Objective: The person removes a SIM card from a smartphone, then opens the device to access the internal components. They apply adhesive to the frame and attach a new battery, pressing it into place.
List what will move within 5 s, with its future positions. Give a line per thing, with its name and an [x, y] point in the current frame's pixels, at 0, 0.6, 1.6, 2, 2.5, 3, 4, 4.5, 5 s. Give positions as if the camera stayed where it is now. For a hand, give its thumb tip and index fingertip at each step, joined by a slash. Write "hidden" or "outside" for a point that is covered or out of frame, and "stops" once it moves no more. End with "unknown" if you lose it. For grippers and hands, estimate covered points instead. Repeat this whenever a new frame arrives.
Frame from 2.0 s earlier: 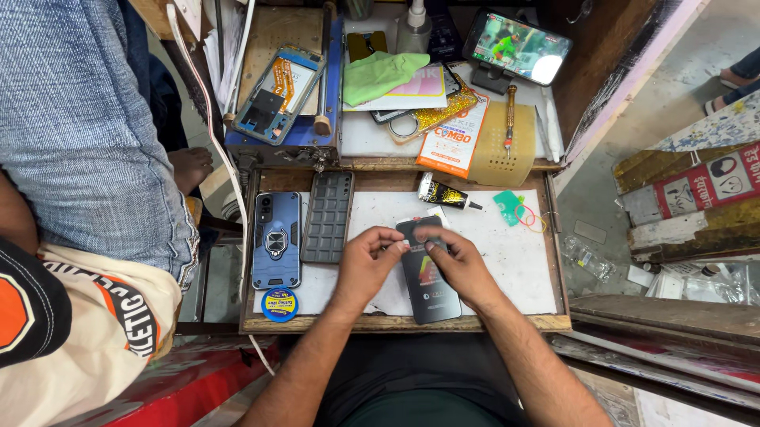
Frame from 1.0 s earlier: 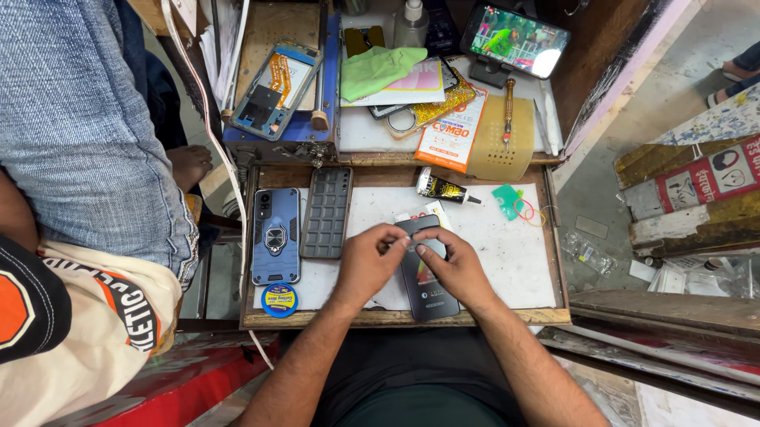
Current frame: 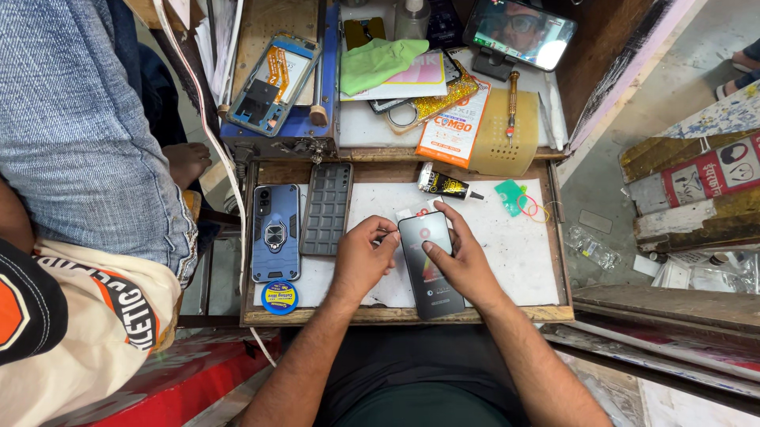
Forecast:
smartphone body with grey inner frame: [431, 266] [448, 271] [417, 247] [428, 258] [440, 239] stops
phone display panel with teal backing: [431, 266] [448, 271] [420, 245] [428, 258] [440, 239] stops
left hand: [398, 237]/[397, 233] [420, 239]/[427, 217] [420, 256]/[392, 213] [416, 240]/[406, 206] [424, 286]/[421, 262] [420, 258]/[401, 216] [422, 308]/[416, 288] [433, 305]/[426, 273] [454, 306]/[449, 267]
right hand: [422, 244]/[433, 200] [433, 246]/[429, 203] [438, 272]/[427, 242] [454, 249]/[415, 249] [468, 223]/[421, 225] [470, 225]/[422, 227] stops

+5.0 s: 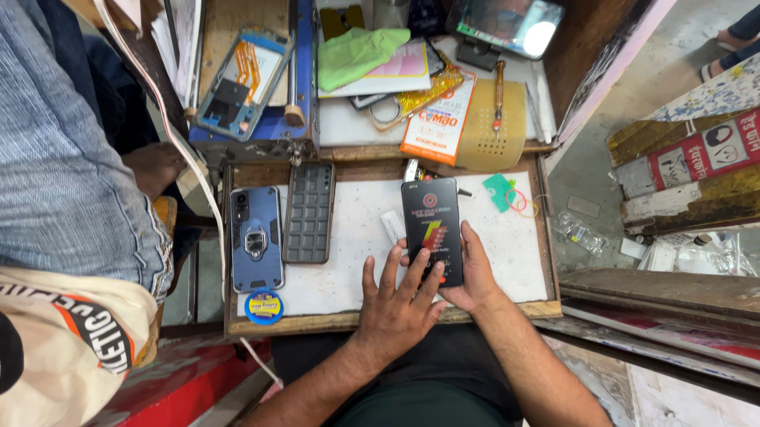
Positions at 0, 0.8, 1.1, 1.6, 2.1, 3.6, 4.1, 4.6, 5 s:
smartphone body with grey inner frame: [432, 234] [430, 233] [429, 232] [422, 238] [424, 238] [431, 231] [417, 241] [407, 244] [405, 249]
phone display panel with teal backing: [432, 234] [430, 233] [429, 232] [422, 238] [424, 238] [431, 231] [417, 242] [410, 242] [406, 247]
left hand: [445, 302]/[439, 264] [445, 300]/[441, 267] [444, 302]/[440, 270] [411, 192]/[409, 183] [408, 190]/[409, 183] [444, 284]/[440, 255] [426, 245]/[387, 188] [416, 271]/[370, 209] [411, 271]/[368, 207]
right hand: [465, 219]/[415, 222] [462, 219]/[415, 221] [459, 218]/[413, 222] [449, 218]/[402, 229] [455, 219]/[405, 228] [465, 218]/[414, 220] [441, 229]/[410, 222] [418, 273]/[418, 239] [428, 268]/[419, 239]

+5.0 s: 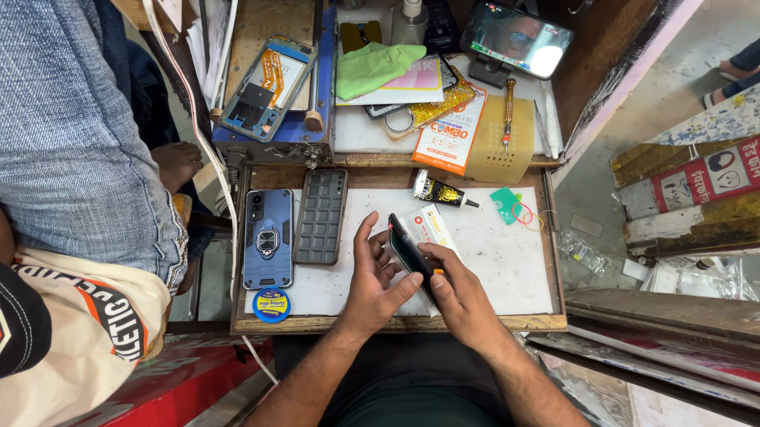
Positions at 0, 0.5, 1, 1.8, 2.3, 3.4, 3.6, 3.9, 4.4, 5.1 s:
smartphone body with grey inner frame: [411, 256] [406, 285] [369, 276] [384, 276] [397, 270] stops
phone display panel with teal backing: [412, 254] [406, 289] [369, 275] [430, 268] [500, 271] stops
white printed packet with red and yellow markings: [432, 232] [432, 232] [431, 259] [500, 223] stops
left hand: [416, 278]/[376, 214] [365, 286]/[373, 277] [336, 279]/[344, 278] [379, 310]/[344, 247] [375, 301]/[352, 239] [375, 300]/[379, 245] [377, 294]/[382, 237] [318, 242]/[308, 222] [277, 225]/[271, 217] [315, 209]/[301, 179]
right hand: [433, 276]/[425, 248] [432, 250]/[399, 285] [437, 276]/[444, 233] [418, 297]/[437, 225] [515, 284]/[534, 226] [450, 303]/[434, 241] [456, 300]/[442, 237] [444, 293]/[443, 244] [449, 289]/[454, 287] [451, 286]/[456, 283]

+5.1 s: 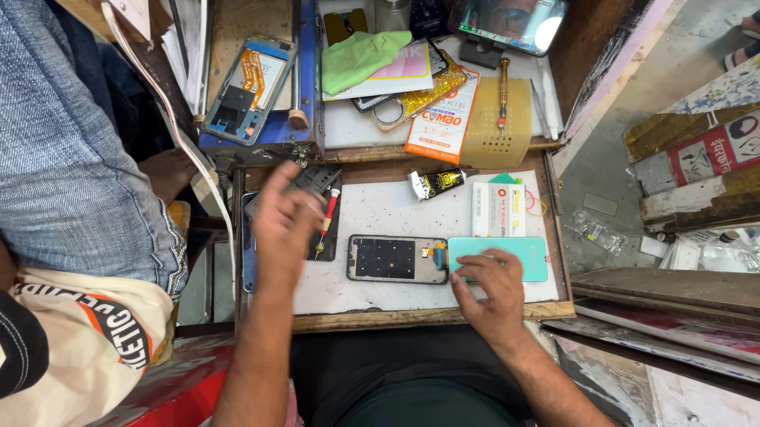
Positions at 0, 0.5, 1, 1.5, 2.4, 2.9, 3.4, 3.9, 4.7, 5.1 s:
left hand: [314, 207]/[297, 178] [408, 297]/[408, 287] [430, 245]/[434, 236] [433, 251]/[436, 240] [439, 249]/[437, 241] [439, 247]/[438, 243] [442, 244]/[438, 243] [441, 245]/[437, 245] [413, 253]/[409, 245] [412, 252]/[410, 246]
right hand: [456, 276]/[460, 273] [419, 306]/[418, 303] [439, 289]/[452, 237] [437, 297]/[451, 240] [436, 293]/[446, 237] [438, 291]/[445, 233] [441, 290]/[449, 237] [443, 289]/[450, 237] [438, 244]/[438, 235] [443, 239]/[446, 239]

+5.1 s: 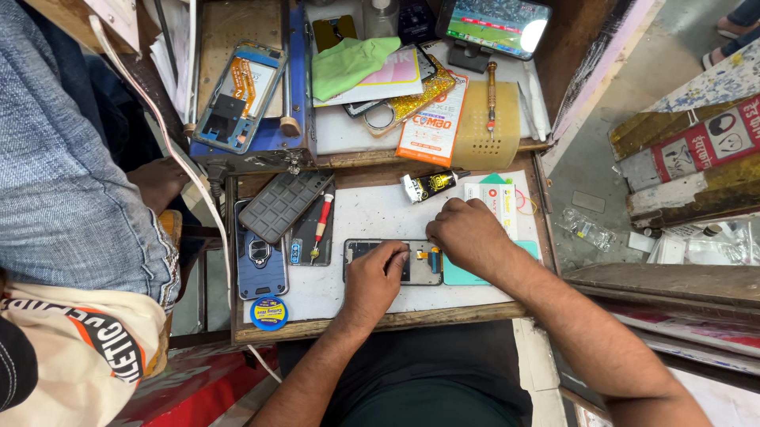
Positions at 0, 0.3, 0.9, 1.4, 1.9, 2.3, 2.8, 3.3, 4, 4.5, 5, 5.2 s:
right hand: [436, 240]/[440, 240] [443, 245]/[444, 242] [446, 260]/[440, 241] [440, 253]/[440, 238] [459, 202]/[469, 197] [438, 238]/[443, 234] [435, 245]/[441, 242] [439, 245]/[436, 240] [415, 252]/[411, 244] [434, 243]/[431, 239] stops

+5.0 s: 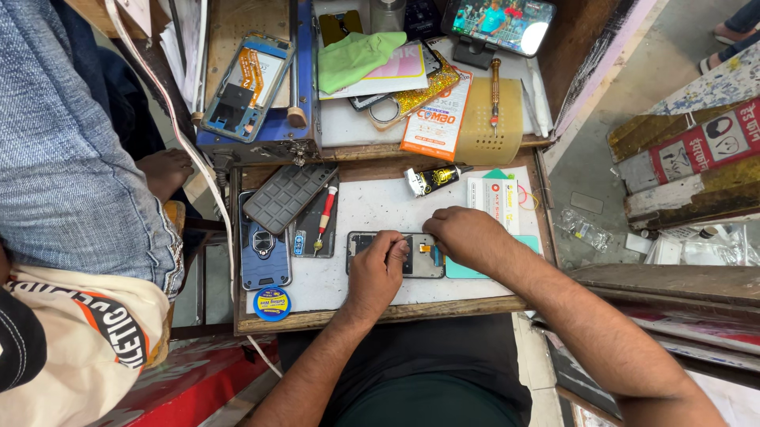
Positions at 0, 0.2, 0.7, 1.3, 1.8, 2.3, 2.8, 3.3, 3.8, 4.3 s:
left hand: [408, 241]/[403, 239] [407, 240]/[403, 237] [408, 243]/[407, 235] [434, 244]/[430, 240] [434, 239]/[425, 242] [428, 242]/[422, 242] [403, 236]/[397, 239] [407, 308]/[403, 299] [367, 288]/[364, 283] [344, 256]/[341, 248]
right hand: [437, 243]/[428, 232] [438, 240]/[428, 232] [459, 250]/[454, 240] [420, 305]/[419, 292] [419, 307]/[419, 294] [415, 304]/[412, 289] [416, 297]/[414, 283] [413, 295]/[412, 294] [416, 295]/[419, 297] [381, 306]/[373, 288]

